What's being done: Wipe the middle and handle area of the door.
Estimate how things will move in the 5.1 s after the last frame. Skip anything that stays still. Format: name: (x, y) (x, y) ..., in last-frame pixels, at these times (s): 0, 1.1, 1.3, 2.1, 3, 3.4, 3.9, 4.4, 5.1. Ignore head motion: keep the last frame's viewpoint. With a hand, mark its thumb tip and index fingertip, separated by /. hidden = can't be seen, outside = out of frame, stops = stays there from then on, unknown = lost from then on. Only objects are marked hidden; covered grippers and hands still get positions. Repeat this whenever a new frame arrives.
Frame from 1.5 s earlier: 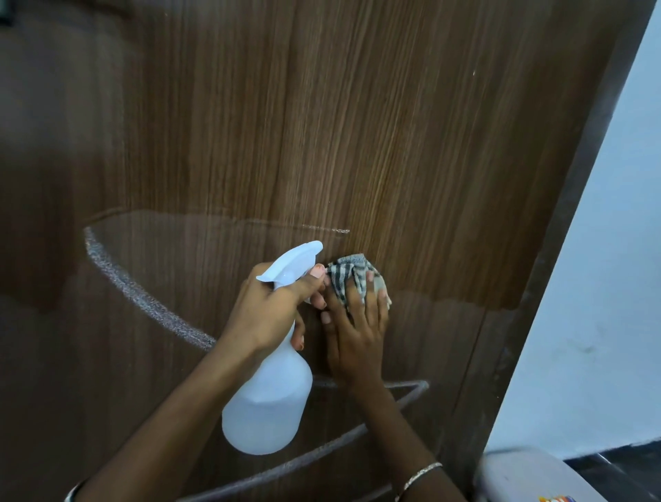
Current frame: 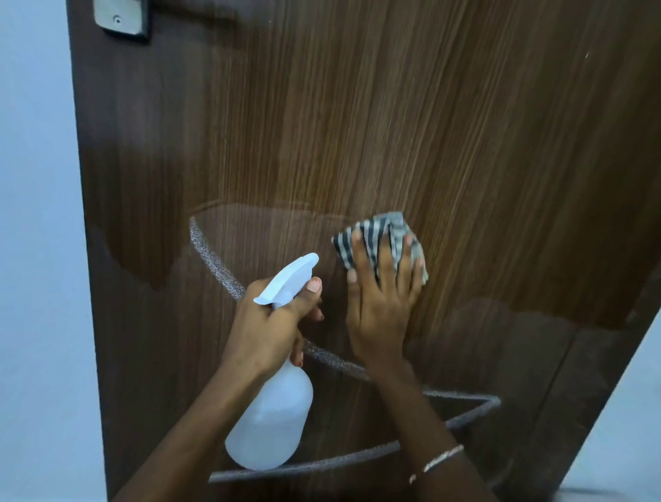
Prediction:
white spray bottle: (275, 381) (234, 384) (218, 386) (180, 392) (139, 396) (125, 417) outside outside outside
checked cleaning cloth: (380, 246) (323, 275) (324, 217) (282, 175) (224, 221) (219, 193) (181, 311) (140, 251) (136, 282)
left hand: (315, 277)/(318, 295) (269, 277)/(268, 284) (255, 270)/(252, 283) (213, 274)/(210, 283) (167, 277)/(167, 280) (155, 286)/(148, 282) (83, 348)/(85, 351) (18, 352)/(20, 366) (1, 372)/outside
right hand: (356, 267)/(363, 231) (298, 307)/(295, 271) (303, 250)/(301, 206) (258, 205)/(261, 162) (190, 265)/(193, 218) (201, 233)/(187, 183) (181, 349)/(142, 319) (146, 293)/(96, 255) (139, 323)/(94, 286)

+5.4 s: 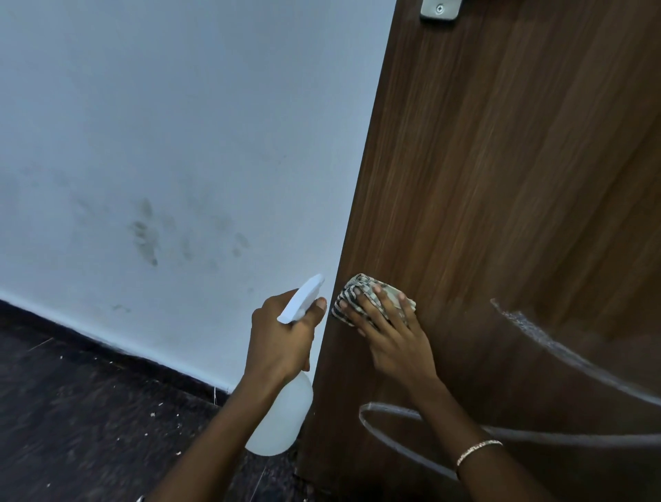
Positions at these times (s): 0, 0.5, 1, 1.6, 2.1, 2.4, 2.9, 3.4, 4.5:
white spray bottle: (284, 383) (294, 373) (293, 367) (318, 373) (343, 386) (351, 382) (372, 393) (440, 409) (564, 432)
checked cleaning cloth: (372, 299) (376, 220) (381, 185) (418, 294) (420, 288) (435, 280) (548, 303) (649, 321) outside
left hand: (319, 296)/(314, 301) (324, 285)/(323, 284) (324, 279)/(322, 278) (352, 291)/(347, 294) (378, 305)/(374, 304) (384, 302)/(380, 299) (412, 309)/(400, 300) (487, 329)/(479, 329) (609, 347)/(590, 346)
right hand: (374, 327)/(354, 298) (365, 253)/(352, 216) (372, 216)/(356, 177) (412, 323)/(399, 291) (388, 300)/(400, 270) (416, 305)/(419, 272) (504, 300)/(536, 278) (617, 334)/(644, 301) outside

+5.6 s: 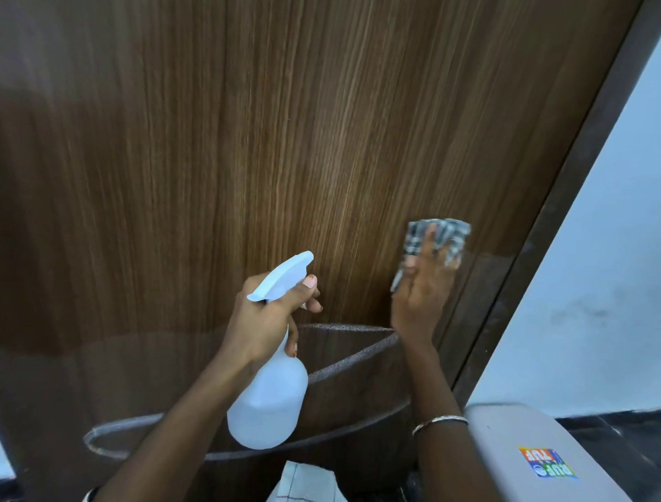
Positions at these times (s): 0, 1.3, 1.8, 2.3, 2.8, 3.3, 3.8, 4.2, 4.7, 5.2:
white spray bottle: (272, 371) (320, 346) (323, 369) (308, 396) (312, 435) (301, 421) (300, 418) (310, 420) (312, 419) (304, 429)
checked cleaning cloth: (435, 246) (517, 207) (498, 259) (482, 305) (470, 316) (431, 353) (408, 372) (446, 312) (443, 383) (440, 392)
left hand: (312, 279)/(315, 287) (361, 271)/(364, 280) (368, 293)/(369, 300) (358, 331)/(355, 329) (374, 376)/(365, 388) (356, 361)/(351, 365) (349, 354)/(346, 369) (357, 357)/(354, 363) (361, 358)/(357, 366) (350, 366)/(347, 373)
right hand: (416, 258)/(436, 229) (496, 211)/(529, 190) unknown

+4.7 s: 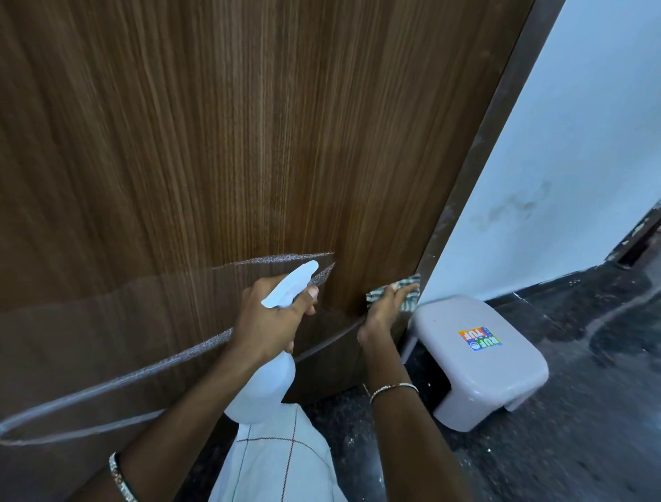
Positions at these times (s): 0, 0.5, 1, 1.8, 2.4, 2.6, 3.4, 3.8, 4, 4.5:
white spray bottle: (266, 360) (259, 373) (221, 408) (141, 420) (129, 426) (123, 442) (36, 452) outside outside outside
checked cleaning cloth: (397, 294) (395, 303) (318, 261) (244, 269) (306, 257) (229, 267) (159, 260) (248, 270) (223, 274) (2, 302)
left hand: (312, 288)/(310, 297) (301, 299)/(299, 306) (256, 317)/(252, 347) (172, 319)/(175, 322) (152, 319)/(153, 320) (145, 327)/(146, 332) (69, 334)/(78, 339) (11, 378)/(18, 382) outside outside
right hand: (397, 285)/(419, 284) (392, 297)/(414, 293) (278, 277)/(307, 245) (191, 297)/(222, 257) (261, 274)/(295, 240) (192, 311)/(194, 264) (117, 299)/(111, 256) (214, 300)/(220, 263) (170, 303)/(193, 263) outside

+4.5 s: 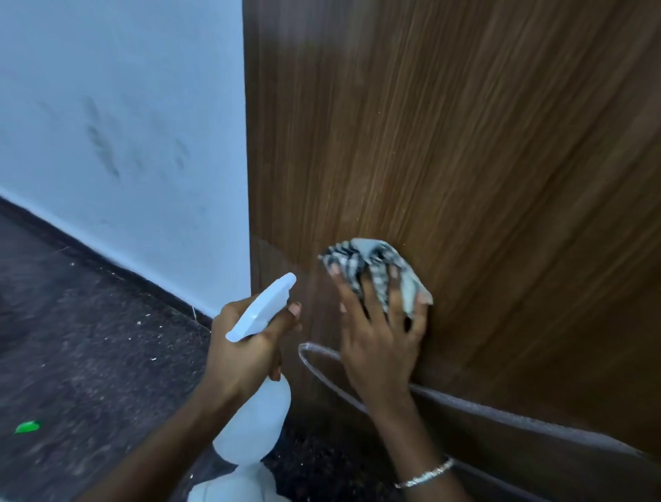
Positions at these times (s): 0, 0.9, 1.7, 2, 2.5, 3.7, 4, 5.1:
white spray bottle: (255, 387) (198, 378) (200, 375) (181, 373) (171, 369) (206, 373) stops
checked cleaning cloth: (377, 273) (296, 242) (286, 233) (293, 299) (277, 236) (410, 357) (356, 329) (282, 323)
left hand: (294, 303)/(292, 305) (246, 310)/(246, 319) (233, 312)/(230, 334) (213, 303)/(214, 319) (207, 299)/(204, 313) (235, 311)/(237, 312) stops
right hand: (350, 308)/(347, 267) (289, 275)/(267, 242) (288, 268)/(263, 238) (301, 337)/(277, 308) (272, 269)/(254, 237) (409, 385)/(385, 355) (350, 356)/(329, 326) (285, 353)/(268, 329)

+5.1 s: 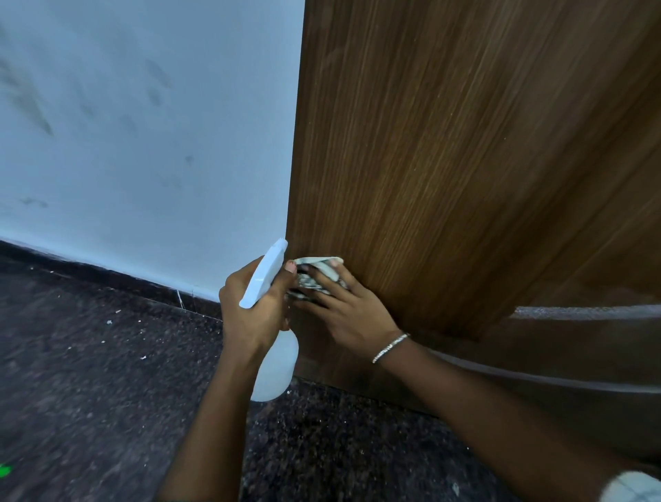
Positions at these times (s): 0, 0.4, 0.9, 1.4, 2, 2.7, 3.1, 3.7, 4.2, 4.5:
white spray bottle: (268, 336) (272, 336) (297, 347) (387, 351) (397, 359) (418, 368) (441, 377) (466, 385) (485, 387) (500, 384)
checked cleaning cloth: (317, 276) (416, 324) (367, 282) (611, 266) (468, 348) (480, 325) (633, 346) (615, 376) (584, 335) (642, 293)
left hand: (289, 260)/(287, 261) (292, 262)/(292, 265) (325, 275)/(321, 277) (423, 291)/(418, 286) (437, 305)/(434, 301) (459, 321)/(458, 321) (489, 331)/(482, 331) (515, 338)/(509, 339) (536, 339)/(529, 335) (549, 338)/(546, 335)
right hand: (328, 307)/(302, 286) (431, 349)/(399, 325) (372, 309)/(355, 286) (562, 288)/(587, 249) (480, 383)/(451, 349) (455, 350)/(453, 318) (583, 346)/(628, 325) (577, 379)/(612, 356) (544, 346)/(573, 316) (572, 304)/(617, 270)

